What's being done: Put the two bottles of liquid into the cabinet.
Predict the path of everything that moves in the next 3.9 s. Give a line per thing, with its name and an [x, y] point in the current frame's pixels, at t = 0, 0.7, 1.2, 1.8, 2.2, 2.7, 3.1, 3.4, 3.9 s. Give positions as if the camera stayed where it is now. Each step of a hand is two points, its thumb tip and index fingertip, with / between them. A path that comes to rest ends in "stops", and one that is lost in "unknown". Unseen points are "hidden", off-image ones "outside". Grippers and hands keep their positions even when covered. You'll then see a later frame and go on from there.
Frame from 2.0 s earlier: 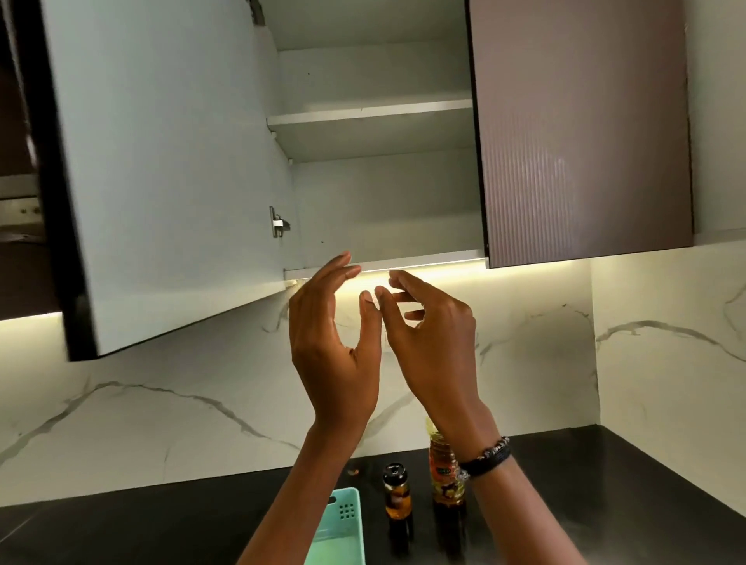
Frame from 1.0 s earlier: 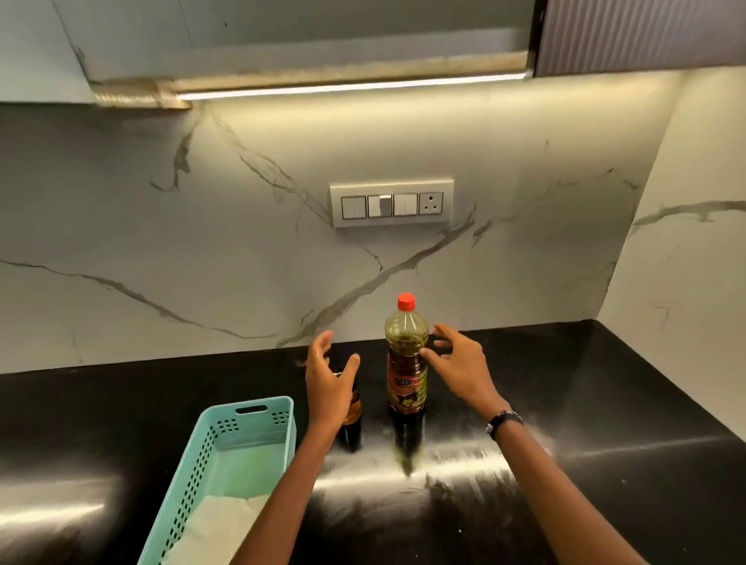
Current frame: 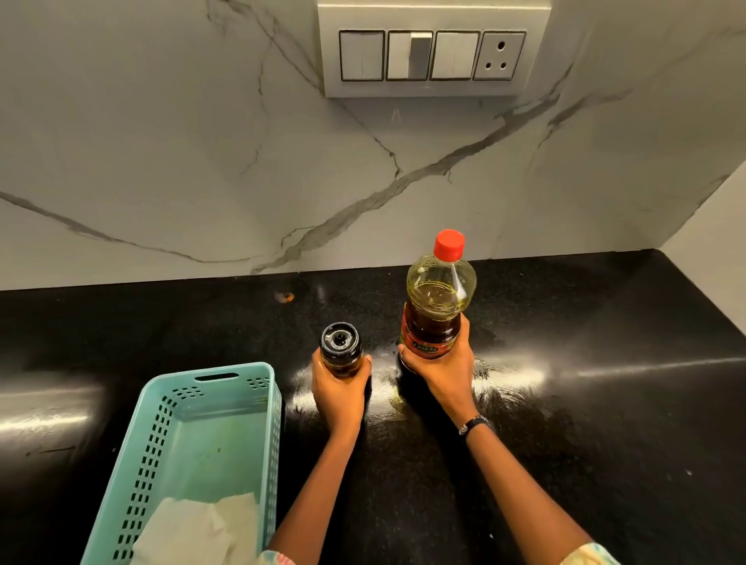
tall oil bottle with red cap: [436, 306] [474, 287] outside hidden hidden hidden hidden hidden outside
small glass oil jar with black lid: [342, 353] [348, 347] [341, 104] hidden hidden hidden hidden hidden hidden
left hand: [372, 359]/[341, 348] [386, 358]/[357, 344] [486, 143]/[369, 83] unknown
right hand: [399, 350]/[442, 310] [419, 352]/[474, 299] [583, 220]/outside unknown

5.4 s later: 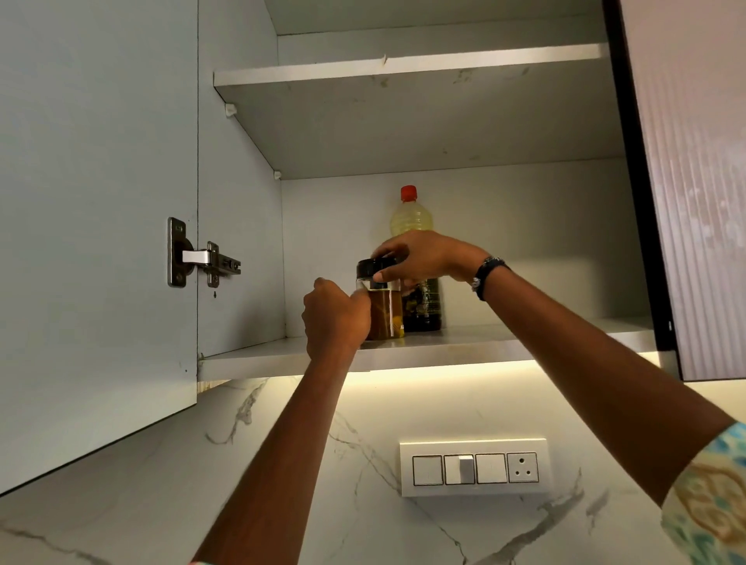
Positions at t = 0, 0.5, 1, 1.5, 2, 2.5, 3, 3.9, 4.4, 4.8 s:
brown ribbed cabinet door: [93, 204] [93, 204] [93, 204] [93, 204] [93, 204] [93, 204] [93, 204] outside outside [402, 48]
left hand: [361, 283]/[337, 287] [337, 276]/[318, 274] [332, 274]/[311, 264] [330, 271]/[311, 260] [371, 275]/[364, 257] unknown
right hand: [373, 270]/[374, 254] [358, 281]/[366, 266] [363, 288]/[367, 269] [361, 279]/[369, 264] [433, 255]/[426, 248] unknown

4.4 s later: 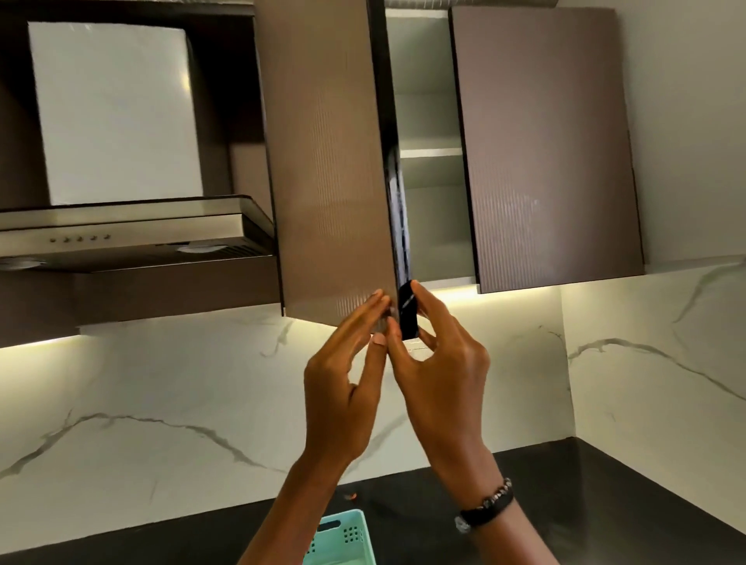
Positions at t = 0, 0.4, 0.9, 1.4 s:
brown ribbed cabinet door: [332, 157] [371, 168] [347, 183] [332, 189]
left hand: [389, 334]/[380, 301] [484, 324]/[476, 296] [468, 316]/[468, 296] [454, 320]/[453, 300]
right hand: [377, 329]/[410, 283] [494, 300]/[508, 280] [487, 287]/[495, 287] [472, 287]/[490, 290]

